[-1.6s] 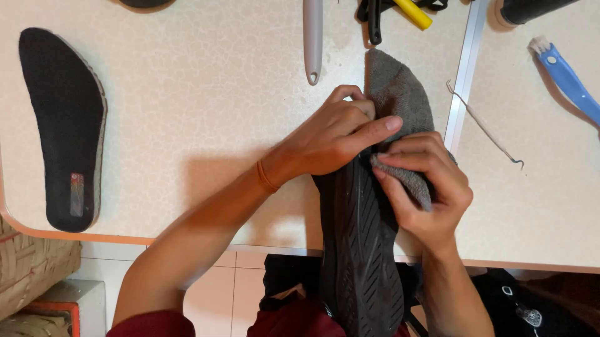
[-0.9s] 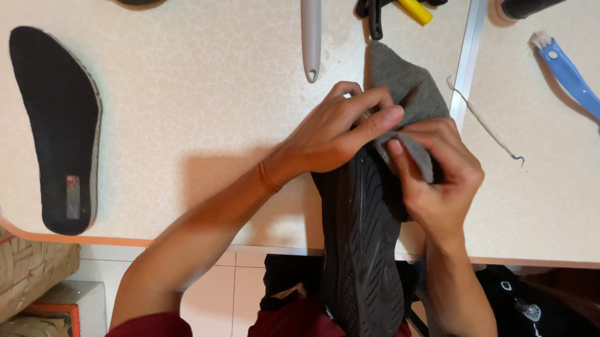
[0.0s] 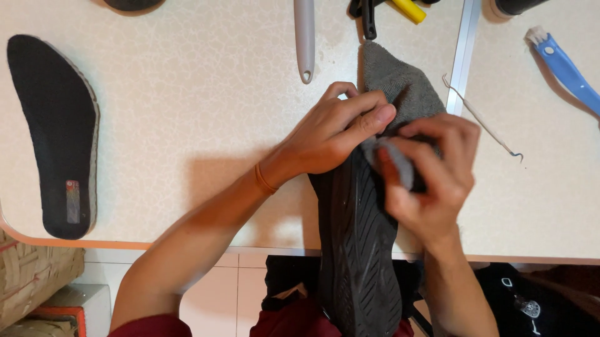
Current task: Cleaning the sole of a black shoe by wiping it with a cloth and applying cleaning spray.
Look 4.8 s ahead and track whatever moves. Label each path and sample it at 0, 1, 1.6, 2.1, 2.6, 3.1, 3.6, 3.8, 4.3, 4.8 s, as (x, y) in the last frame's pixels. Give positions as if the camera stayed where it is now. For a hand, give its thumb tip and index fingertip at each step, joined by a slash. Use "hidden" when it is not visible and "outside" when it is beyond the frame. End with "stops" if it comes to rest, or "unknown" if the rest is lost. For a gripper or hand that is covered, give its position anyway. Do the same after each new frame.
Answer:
black shoe without laces: (358, 234) (362, 235) (361, 234) (360, 235) (359, 237) (358, 236) (355, 240) (353, 243) (337, 246) (360, 254)
dark grey cleaning cloth: (405, 110) (415, 118) (414, 120) (419, 128) (416, 123) (416, 120) (417, 128) (419, 132) (408, 133) (419, 115)
left hand: (388, 112)/(370, 132) (389, 117)/(378, 131) (393, 116)/(378, 134) (389, 114)/(375, 134) (382, 102)/(375, 132) (380, 101)/(378, 130) (384, 102)/(383, 129) (384, 98)/(389, 138) (377, 113)/(381, 128) (421, 132)/(385, 186)
right hand: (387, 149)/(387, 143) (407, 184)/(377, 158) (432, 191)/(409, 178) (395, 178)/(362, 171) (401, 165)/(363, 155) (391, 179)/(357, 158) (384, 167)/(375, 142) (398, 174)/(398, 152) (372, 183)/(383, 174) (427, 142)/(435, 143)

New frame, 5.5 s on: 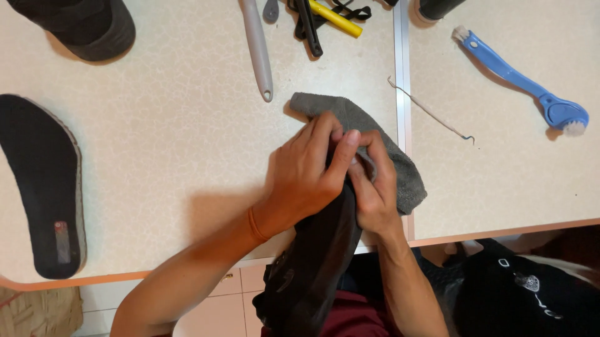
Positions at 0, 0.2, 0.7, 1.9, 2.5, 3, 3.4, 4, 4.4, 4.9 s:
black shoe without laces: (314, 255) (317, 260) (300, 268) (178, 296) outside (193, 263) (337, 213) (343, 198) (329, 211) (323, 213)
dark grey cleaning cloth: (370, 140) (367, 140) (362, 161) (387, 127) (277, 210) (405, 214) (412, 183) (418, 182) (436, 153) (333, 89)
left hand: (360, 134)/(338, 143) (367, 218)/(322, 169) (274, 224)/(285, 197) (195, 328)/(218, 290) outside (96, 275)/(87, 278) (293, 176)/(323, 147) (302, 190)/(330, 140) (294, 197)/(329, 149) (304, 181)/(337, 141)
right hand: (352, 155)/(340, 146) (357, 157)/(348, 157) (462, 105)/(416, 90) (374, 136)/(365, 96) (262, 250)/(254, 252) (452, 185)/(465, 151) (475, 87)/(467, 79) (455, 218)/(463, 214) (531, 148)/(533, 150) (371, 157)/(349, 147)

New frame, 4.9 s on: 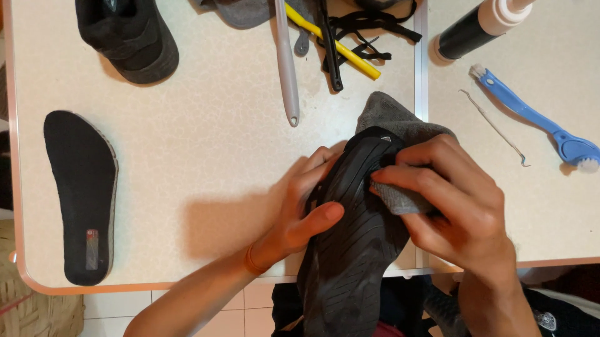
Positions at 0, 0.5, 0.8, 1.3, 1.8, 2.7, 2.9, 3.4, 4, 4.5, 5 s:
black shoe without laces: (352, 236) (351, 237) (347, 237) (352, 236) (356, 239) hidden hidden outside outside outside outside
dark grey cleaning cloth: (403, 145) (408, 146) (401, 145) (391, 142) (437, 167) hidden hidden hidden hidden hidden hidden
left hand: (338, 206)/(365, 168) (342, 202)/(363, 176) (343, 203)/(356, 184) (351, 204)/(360, 171) (351, 191)/(356, 180) unknown
right hand: (400, 187)/(378, 175) (403, 186)/(379, 181) (400, 187)/(376, 181) (409, 166)/(387, 166) (427, 177)/(426, 171) unknown

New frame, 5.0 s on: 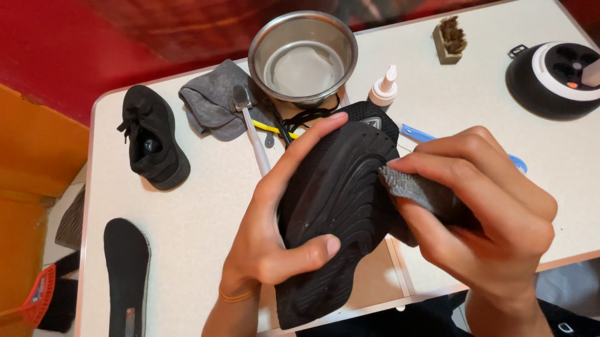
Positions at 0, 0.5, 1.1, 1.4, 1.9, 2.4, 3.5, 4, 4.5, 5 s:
black shoe without laces: (336, 213) (335, 216) (343, 219) (360, 228) (356, 268) (352, 281) (352, 278) (357, 278) stops
dark grey cleaning cloth: (420, 198) (404, 196) (424, 204) (442, 235) (405, 240) (421, 233) (409, 257) (403, 249) (402, 233) (414, 237)
left hand: (335, 240)/(342, 120) (340, 243)/(354, 122) (349, 244)/(363, 131) (361, 256)/(361, 135) (358, 287)/(351, 192) (359, 293)/(351, 201) (355, 293)/(333, 211) (362, 294)/(342, 210) (366, 289)/(346, 206) (358, 285)/(342, 202)
right hand: (403, 173)/(401, 164) (388, 192)/(396, 171) (411, 184)/(406, 178) (434, 197)/(444, 186) (401, 237)/(381, 228) (389, 286)/(367, 264) (390, 249)/(388, 246) (389, 247)/(382, 240) (389, 257)/(383, 243) (382, 291)/(361, 276)

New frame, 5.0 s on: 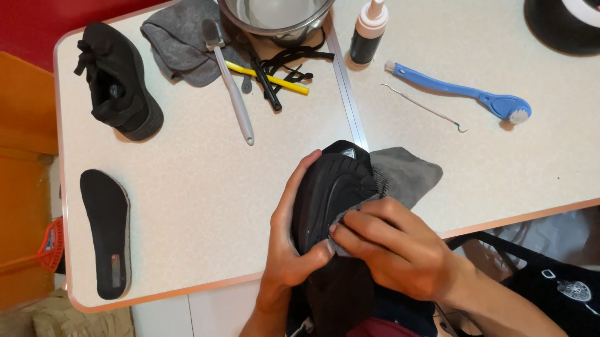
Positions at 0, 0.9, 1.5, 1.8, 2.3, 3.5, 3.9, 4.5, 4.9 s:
dark grey cleaning cloth: (398, 187) (384, 184) (377, 181) (383, 184) (384, 182) (381, 178) (381, 177) (379, 182) (381, 184)
left hand: (331, 237)/(320, 150) (335, 242)/(317, 160) (328, 239)/(304, 161) (325, 235)/(299, 158) (321, 235)/(294, 157) (321, 233)/(295, 159) (330, 238)/(303, 160) (328, 230)/(299, 158) (324, 226)/(294, 157)
right hand: (359, 243)/(339, 229) (358, 207)/(353, 196) (359, 209)/(356, 201) (368, 216)/(371, 202) (381, 202)/(377, 199) (366, 218)/(369, 215) (350, 218)/(353, 213) (372, 206)/(377, 209) (353, 223)/(366, 233)

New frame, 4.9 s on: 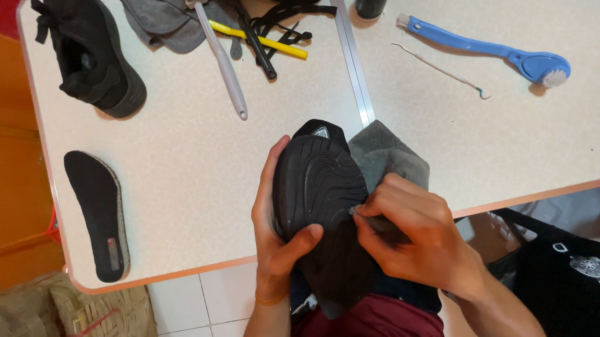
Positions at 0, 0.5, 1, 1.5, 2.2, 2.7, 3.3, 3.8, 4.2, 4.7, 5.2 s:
black shoe without laces: (322, 215) (325, 215) (325, 210) (320, 205) (327, 211) (325, 209) (332, 211) (330, 215) (330, 212) stops
left hand: (319, 221)/(285, 137) (326, 228)/(286, 141) (325, 225)/(288, 138) (314, 207)/(279, 128) (324, 220)/(288, 136) (322, 214)/(288, 135) (328, 220)/(303, 133) (329, 215)/(297, 135) (329, 210)/(293, 133) (332, 209)/(298, 132) (332, 203)/(297, 129)
right hand: (354, 212)/(368, 222) (357, 215)/(365, 220) (366, 222)/(374, 227) (384, 213)/(388, 208) (361, 214)/(369, 219) (363, 214)/(367, 217) (341, 235)/(346, 240) (372, 192)/(375, 197) (357, 212)/(357, 204) stops

